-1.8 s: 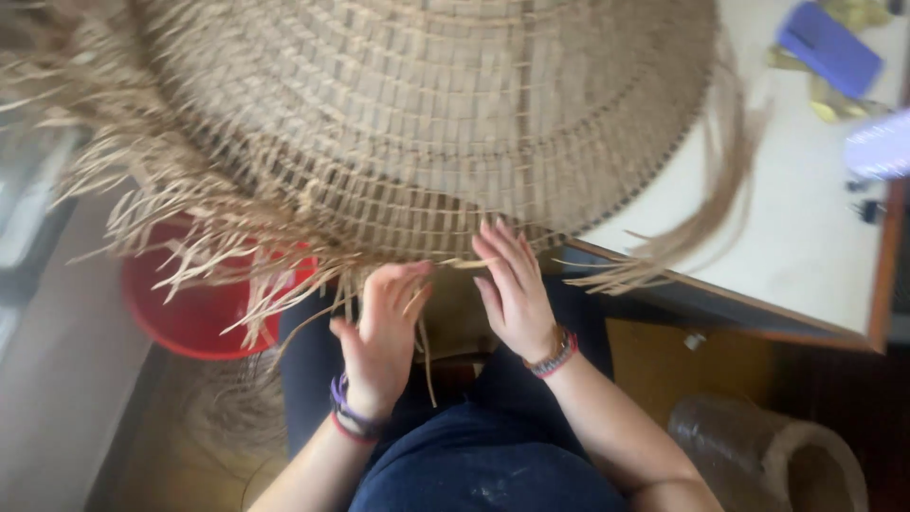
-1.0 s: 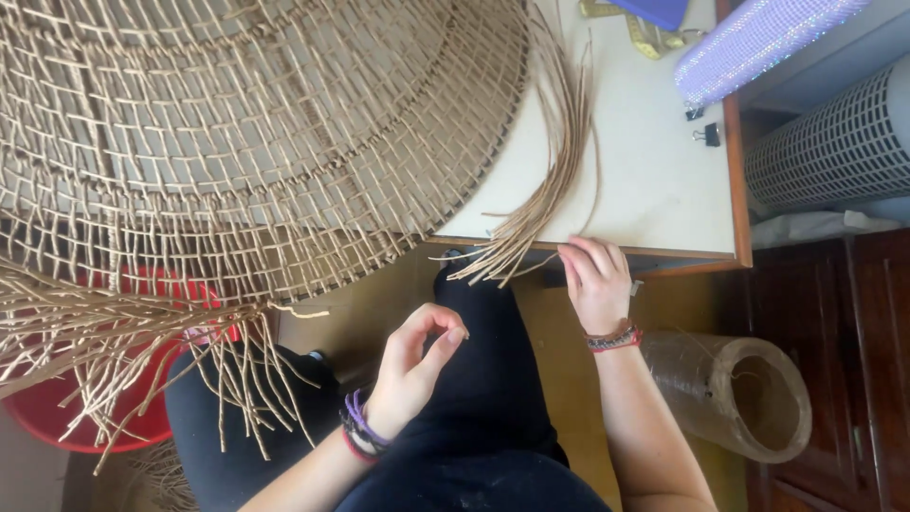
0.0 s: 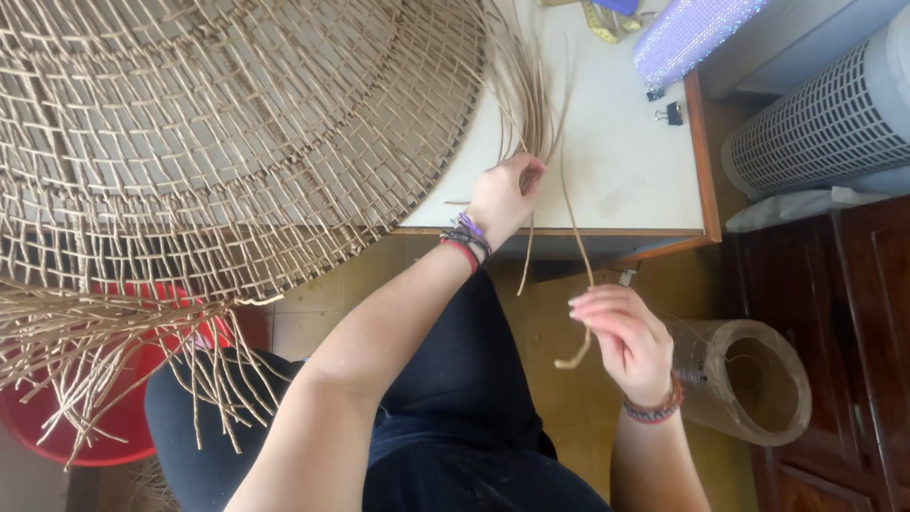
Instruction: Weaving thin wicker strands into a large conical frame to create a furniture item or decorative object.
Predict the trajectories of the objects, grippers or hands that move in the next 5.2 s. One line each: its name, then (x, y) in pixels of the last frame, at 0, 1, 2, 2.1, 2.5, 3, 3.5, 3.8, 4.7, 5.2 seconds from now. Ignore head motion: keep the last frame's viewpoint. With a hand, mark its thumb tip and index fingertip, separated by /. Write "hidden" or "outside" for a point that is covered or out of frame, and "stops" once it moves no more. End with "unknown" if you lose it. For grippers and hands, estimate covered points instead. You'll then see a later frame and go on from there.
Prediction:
single thin wicker strand: (574, 225) (348, 338) (350, 318) (326, 309) (242, 322) (233, 316) (277, 304) (251, 304) (244, 315) (248, 327)
left hand: (537, 185)/(542, 174) (292, 319)/(325, 331) (284, 349)/(235, 318) (280, 350)/(251, 317) (300, 319)/(277, 302) (277, 302)/(286, 301) (259, 300)/(271, 299) (298, 311)/(275, 297) (217, 320)/(224, 324) (242, 342)/(223, 344)
right hand: (592, 318)/(579, 317) (383, 335)/(376, 332) (373, 319)/(341, 307) (350, 306)/(316, 296) (265, 326)/(240, 320) (254, 316)/(236, 312) (258, 322)/(245, 320) (234, 308)/(231, 300) (276, 315)/(279, 311) (285, 320)/(271, 326)

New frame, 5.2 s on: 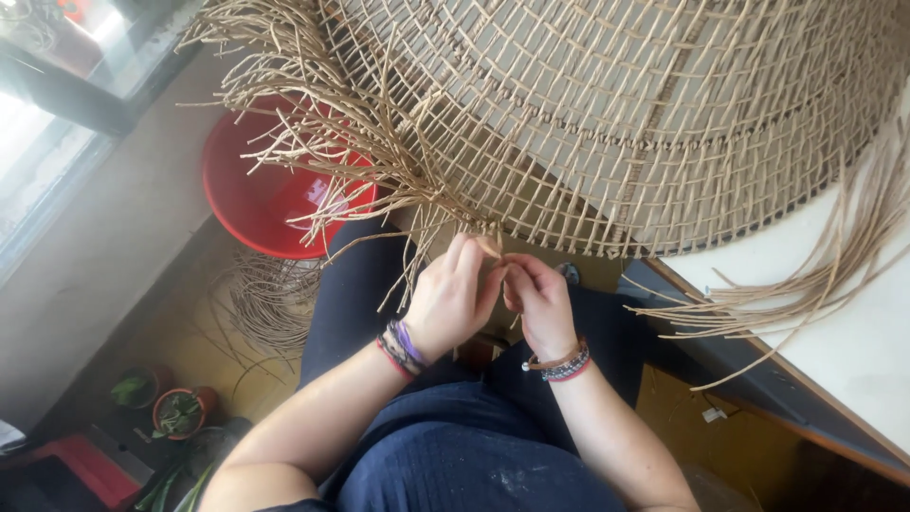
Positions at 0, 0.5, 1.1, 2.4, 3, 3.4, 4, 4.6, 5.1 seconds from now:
curved bundle of wicker strands: hidden hidden hidden hidden (252, 371) (252, 371) (268, 345) (151, 377) (157, 397)
left hand: (503, 269)/(491, 259) (474, 205)/(487, 235) (467, 279)/(478, 292) (373, 308)/(392, 298) (244, 343)/(254, 337) (295, 358)/(294, 356) (296, 334)/(295, 351) (237, 356)/(249, 363) (245, 397)/(243, 393)
right hand: (512, 265)/(498, 261) (512, 262)/(515, 271) (496, 302)/(488, 295) (442, 313)/(398, 252) (239, 394)/(171, 379) (222, 391)/(175, 381) (214, 373)/(185, 358) (207, 355)/(164, 366) (244, 324)/(206, 321)

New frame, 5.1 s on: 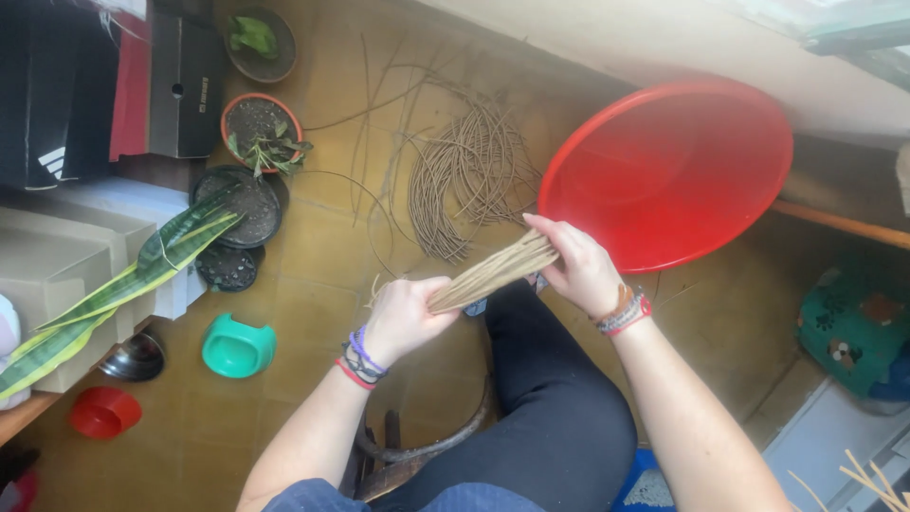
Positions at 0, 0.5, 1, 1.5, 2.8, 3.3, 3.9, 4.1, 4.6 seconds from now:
curved bundle of wicker strands: (476, 280) (444, 276) (442, 263) (452, 276) (480, 291) (552, 311) (621, 263) (621, 273) (611, 258)
left hand: (455, 313)/(452, 298) (424, 307)/(424, 289) (421, 299)/(421, 289) (443, 305)/(440, 293) (488, 299)/(487, 313) (545, 322)/(520, 324) (570, 266)/(559, 252) (568, 259)/(558, 261) (567, 232)/(558, 226)
right hand: (533, 259)/(529, 216) (502, 289)/(500, 226) (555, 266)/(543, 264) (518, 307)/(535, 238) (575, 275)/(573, 273) (616, 311)/(603, 286) (664, 309)/(677, 319) (660, 319)/(672, 332) (646, 308)/(641, 320)

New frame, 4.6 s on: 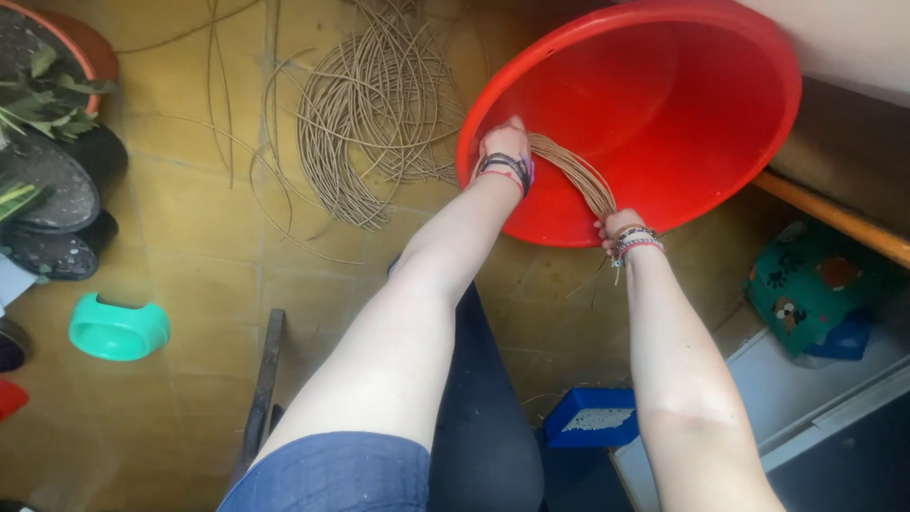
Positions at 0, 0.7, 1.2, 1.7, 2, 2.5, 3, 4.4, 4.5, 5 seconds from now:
curved bundle of wicker strands: (574, 168) (575, 162) (617, 136) (577, 151) (572, 188) (718, 430) outside outside stops
left hand: (519, 139)/(508, 132) (523, 145)/(507, 146) (559, 174)/(549, 169) (541, 200)/(524, 197) (541, 259)/(529, 238) outside/(813, 510) outside outside outside outside
right hand: (604, 218)/(599, 230) (596, 215)/(604, 212) (615, 195)/(614, 202) (601, 207)/(600, 219) (601, 250)/(609, 256) outside outside outside outside outside

